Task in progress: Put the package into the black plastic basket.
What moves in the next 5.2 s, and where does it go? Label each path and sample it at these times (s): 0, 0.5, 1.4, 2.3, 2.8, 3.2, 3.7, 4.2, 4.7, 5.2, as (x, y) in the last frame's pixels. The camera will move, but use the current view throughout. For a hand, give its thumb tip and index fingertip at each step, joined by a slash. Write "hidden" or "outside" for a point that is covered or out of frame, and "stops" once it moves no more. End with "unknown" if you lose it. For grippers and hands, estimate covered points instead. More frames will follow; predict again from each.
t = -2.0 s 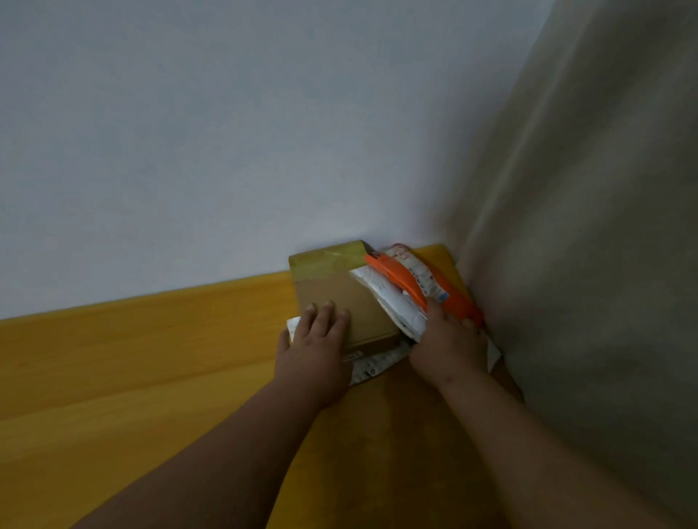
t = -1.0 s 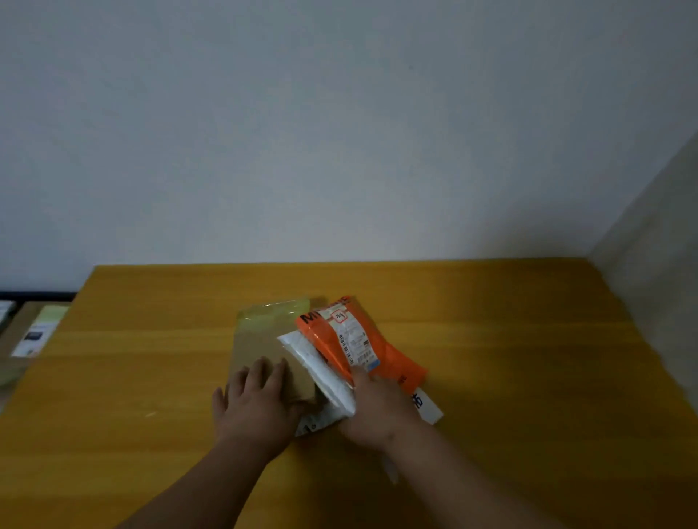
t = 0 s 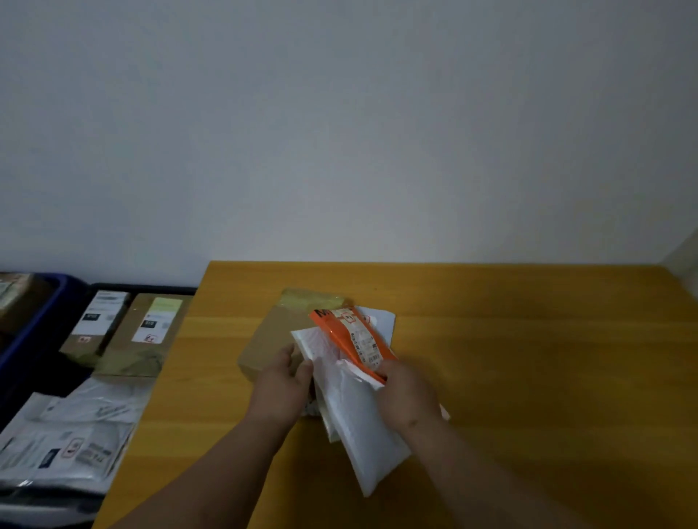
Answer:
orange mailer bag: (356, 340) (313, 328) (239, 339) (130, 425) (116, 442) (128, 449) (104, 421) (98, 406) stops
white mailer with blue logo: (365, 377) (370, 409) (370, 409) (370, 409) (370, 409) (370, 409) (370, 409) (370, 409) (381, 393) (287, 279)
large white bubble mailer: (354, 414) (325, 399) stops
left hand: (308, 355)/(290, 338) (195, 332)/(258, 344) (35, 392)/(69, 379) outside outside outside/(12, 439) (63, 404)/(79, 391) (205, 369)/(213, 351) (232, 366)/(237, 351) (180, 341)/(192, 329)
right hand: (369, 380)/(369, 366) (346, 380)/(326, 371) (183, 386)/(182, 366) (50, 442)/(85, 400) (56, 425)/(96, 392) (73, 422)/(95, 393) (101, 380)/(119, 368) (273, 366)/(293, 344) (331, 374)/(343, 366) (280, 293)/(293, 285)

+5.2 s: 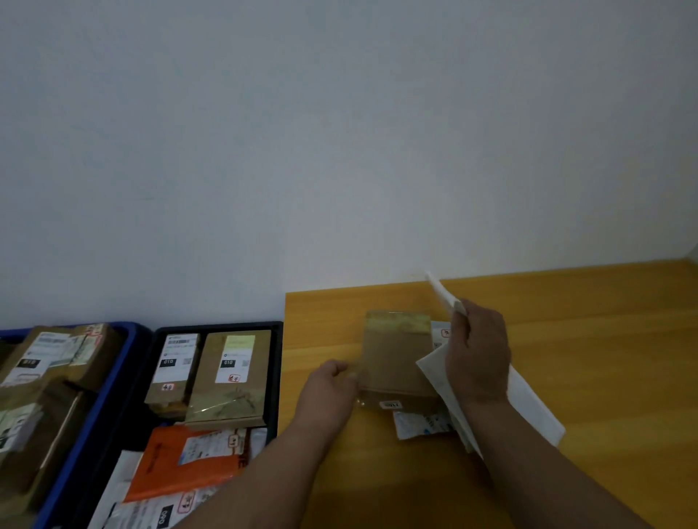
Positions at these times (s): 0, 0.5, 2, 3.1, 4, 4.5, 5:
white mailer with blue logo: (447, 297) (311, 387) (244, 419) (193, 500) (175, 477) stops
large white bubble mailer: (518, 404) (518, 404) (518, 404) (518, 404) (518, 404) (518, 404) (483, 391)
left hand: (352, 368)/(346, 356) (256, 386)/(254, 375) (163, 446)/(150, 427) (146, 497)/(150, 462) (371, 456)/(359, 419) (372, 422)/(364, 392) (392, 409)/(383, 384)
right hand: (459, 309)/(455, 301) (350, 346)/(341, 343) (261, 421)/(283, 377) (191, 506)/(203, 477) (450, 459)/(448, 432) (446, 452)/(487, 411) (458, 423)/(495, 391)

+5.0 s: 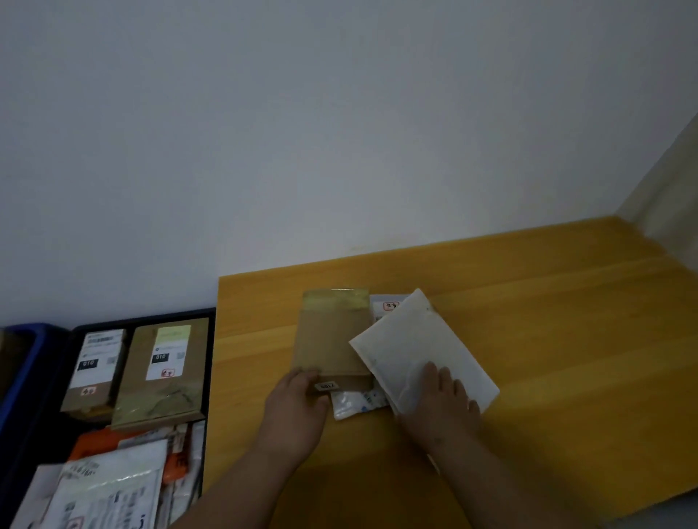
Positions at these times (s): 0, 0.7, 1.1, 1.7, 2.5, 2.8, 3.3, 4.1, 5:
large white bubble mailer: (423, 360) (443, 289) (368, 305) (316, 323) (298, 387) (249, 414) (154, 473) (130, 512) (96, 503)
left hand: (322, 393)/(315, 367) (350, 355)/(341, 337) (298, 319)/(285, 308) (220, 370)/(216, 354) (201, 422)/(194, 380) (115, 456)/(92, 434) outside outside/(65, 505) (302, 445)/(296, 409)
right hand: (393, 397)/(431, 360) (463, 319)/(466, 307) (409, 310)/(397, 300) (341, 356)/(329, 338) (379, 371)/(379, 355) (301, 423)/(301, 412) (156, 486)/(175, 440) outside/(136, 508) (385, 447)/(388, 429)

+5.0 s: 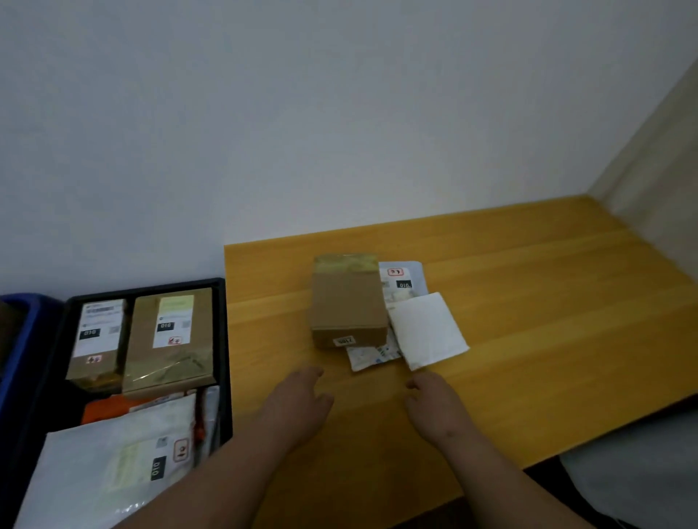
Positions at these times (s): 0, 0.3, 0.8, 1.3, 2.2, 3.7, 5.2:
small white square mailer: (428, 329) (429, 330) (427, 323) (459, 289) (373, 363) (99, 471) (116, 475)
cardboard box with yellow tape: (348, 300) (348, 300) (348, 300) (348, 300) (348, 300) (348, 300) (323, 296)
left hand: (333, 388)/(322, 359) (376, 380)/(365, 352) (419, 348)/(409, 345) (444, 290)/(448, 300) (338, 384)/(334, 375) (79, 520)/(71, 479) (333, 329)/(299, 301)
right hand: (404, 390)/(404, 376) (426, 367)/(428, 354) (449, 353)/(443, 317) (473, 298)/(468, 303) (400, 376)/(395, 362) (131, 504)/(134, 466) (342, 310)/(359, 289)

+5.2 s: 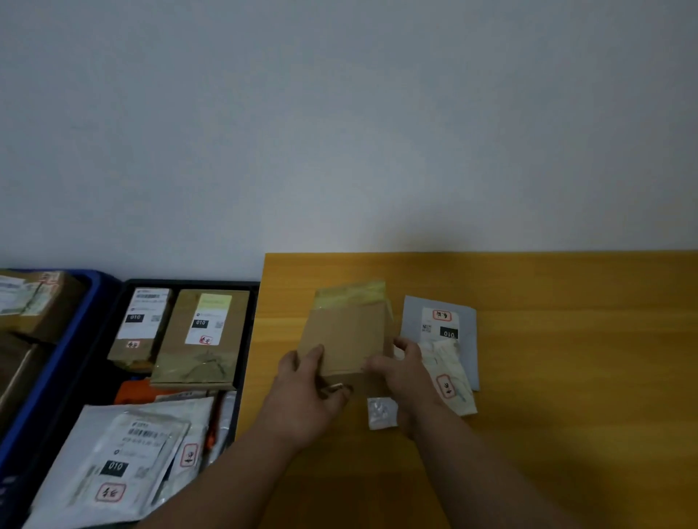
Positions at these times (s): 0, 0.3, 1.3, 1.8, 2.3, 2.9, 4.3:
cardboard box with yellow tape: (347, 336) (263, 321) (225, 390) (160, 392) (24, 393) (49, 391) outside
left hand: (347, 383)/(318, 339) (261, 328)/(284, 341) (161, 427)/(199, 416) (125, 433)/(150, 403) outside/(8, 412) outside outside
right hand: (362, 362)/(390, 336) (255, 390)/(302, 318) (267, 409)/(271, 401) (148, 493)/(218, 372) outside/(28, 425) (56, 489)/(24, 452) outside

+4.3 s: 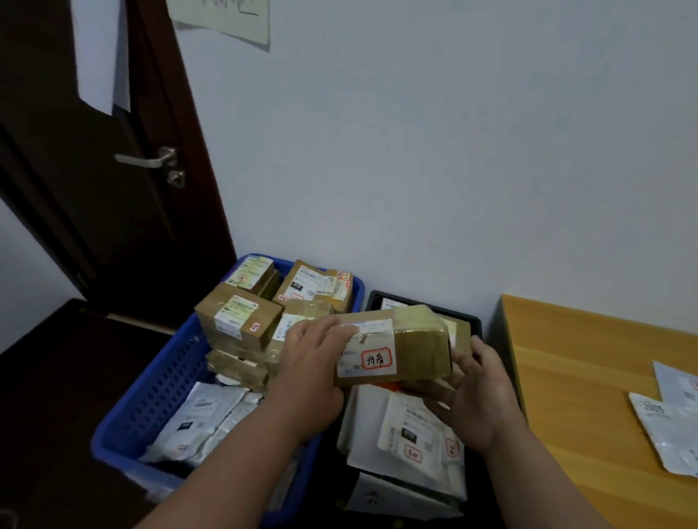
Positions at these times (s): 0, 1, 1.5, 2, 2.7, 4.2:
cardboard box with yellow tape: (384, 346) (261, 293) (243, 279) (269, 244) (277, 241) (285, 248)
left hand: (344, 376)/(355, 325) (246, 310)/(224, 306) (221, 289)/(214, 291) (250, 271)/(248, 265) (255, 275)/(263, 262) (270, 287)/(268, 272)
right hand: (459, 341)/(429, 346) (295, 334)/(315, 312) (279, 302)/(287, 311) (294, 276)/(302, 282) (291, 276)/(299, 266) (291, 289)/(304, 278)

